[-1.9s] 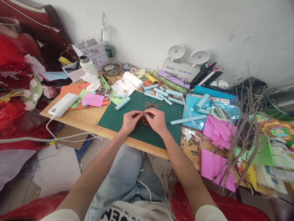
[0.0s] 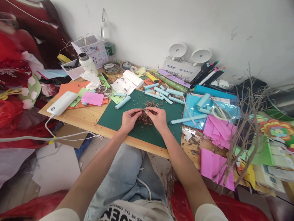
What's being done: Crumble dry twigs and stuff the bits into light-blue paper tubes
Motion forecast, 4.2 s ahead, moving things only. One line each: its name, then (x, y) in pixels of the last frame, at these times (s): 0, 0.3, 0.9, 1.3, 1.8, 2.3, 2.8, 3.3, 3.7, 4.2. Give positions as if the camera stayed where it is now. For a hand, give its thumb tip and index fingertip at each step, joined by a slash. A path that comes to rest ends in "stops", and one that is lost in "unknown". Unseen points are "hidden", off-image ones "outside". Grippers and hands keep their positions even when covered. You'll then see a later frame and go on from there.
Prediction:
small dry brown twig pieces: (144, 110) (144, 109) (144, 112) (146, 111) (154, 105) (154, 101) (152, 106) (147, 109) stops
left hand: (143, 113)/(143, 110) (143, 113)/(143, 111) (144, 113)/(143, 112) (143, 113)/(144, 112) (140, 110)/(144, 109) (137, 108)/(140, 106) (151, 110)/(154, 104) (145, 110)/(146, 109) (148, 110)/(150, 109) (146, 109)/(147, 106)
right hand: (147, 112)/(144, 110) (147, 112)/(143, 110) (146, 113)/(143, 114) (148, 111)/(146, 110) (154, 104)/(159, 101) (155, 101)/(153, 100) (153, 106)/(153, 103) (147, 112)/(147, 108) (149, 110)/(148, 108) (147, 112)/(146, 108)

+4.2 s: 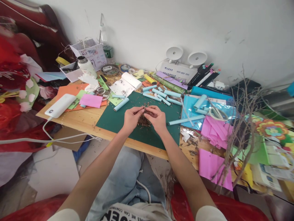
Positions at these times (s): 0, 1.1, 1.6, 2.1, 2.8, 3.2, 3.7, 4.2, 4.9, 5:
right hand: (145, 114)/(144, 109) (147, 112)/(146, 112) (148, 112)/(145, 112) (148, 112)/(145, 112) (150, 110)/(150, 109) (148, 112)/(145, 112) (151, 112)/(148, 112) (152, 110)/(152, 109) (147, 113)/(145, 110) (147, 113)/(144, 110)

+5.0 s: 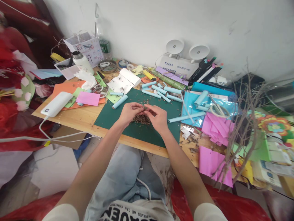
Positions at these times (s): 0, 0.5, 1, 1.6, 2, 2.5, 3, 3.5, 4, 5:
left hand: (146, 108)/(143, 108) (144, 110)/(145, 112) (142, 105)/(142, 107) (147, 111)/(146, 111) (147, 109)/(146, 107) (146, 108)/(145, 109) (146, 110)/(146, 110) (143, 109)/(146, 110) (141, 110)/(144, 113) (143, 111)/(143, 114)
right hand: (146, 111)/(143, 108) (149, 111)/(145, 112) (151, 107)/(151, 108) (147, 109)/(145, 107) (148, 108)/(147, 107) (148, 109)/(145, 109) (150, 109)/(146, 110) (148, 110)/(144, 110) (147, 111)/(144, 112) (148, 111)/(145, 113)

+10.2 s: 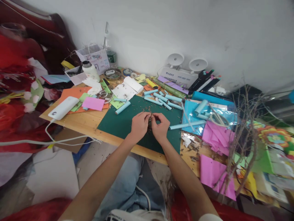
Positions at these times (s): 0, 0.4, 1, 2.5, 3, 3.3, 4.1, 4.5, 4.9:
small dry brown twig pieces: (151, 115) (148, 116) (148, 113) (149, 113) (147, 115) (150, 114) (147, 116) (149, 118) (153, 107)
left hand: (149, 115)/(152, 116) (146, 116)/(149, 117) (148, 114)/(149, 117) (143, 114)/(145, 117) (140, 115)/(144, 115) (148, 117)/(149, 115) (141, 116)/(143, 115) (133, 107)/(135, 107) (139, 106)/(141, 107)
right hand: (153, 116)/(151, 116) (149, 118)/(147, 118) (151, 115)/(148, 114) (155, 114)/(151, 112) (153, 116)/(149, 115) (151, 115)/(152, 114) (151, 118)/(147, 118) (150, 117)/(150, 118) (152, 109)/(153, 106)

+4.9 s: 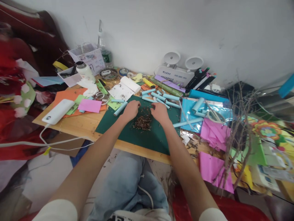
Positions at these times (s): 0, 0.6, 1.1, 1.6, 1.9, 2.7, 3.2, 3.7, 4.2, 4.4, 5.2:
small dry brown twig pieces: (151, 107) (145, 106) (147, 105) (149, 111) (146, 112) (145, 114) (142, 116) (144, 115) (141, 118) (141, 118) (150, 117)
left hand: (137, 107)/(140, 108) (134, 105)/(139, 105) (140, 107)/(142, 105) (147, 114)/(149, 111) (144, 114)/(146, 114) (145, 116)/(143, 115) (142, 118)/(141, 115) (143, 115)/(138, 114) (141, 118)/(139, 117) (140, 119)/(142, 118) (139, 114)/(139, 110)
right hand: (150, 109)/(151, 106) (147, 107)/(143, 107) (147, 105)/(147, 105) (149, 112)/(149, 110) (146, 115)/(147, 111) (147, 115)/(144, 114) (144, 117)/(141, 118) (146, 115)/(145, 117) (143, 119)/(141, 120) (143, 120)/(142, 123) (151, 116)/(149, 119)

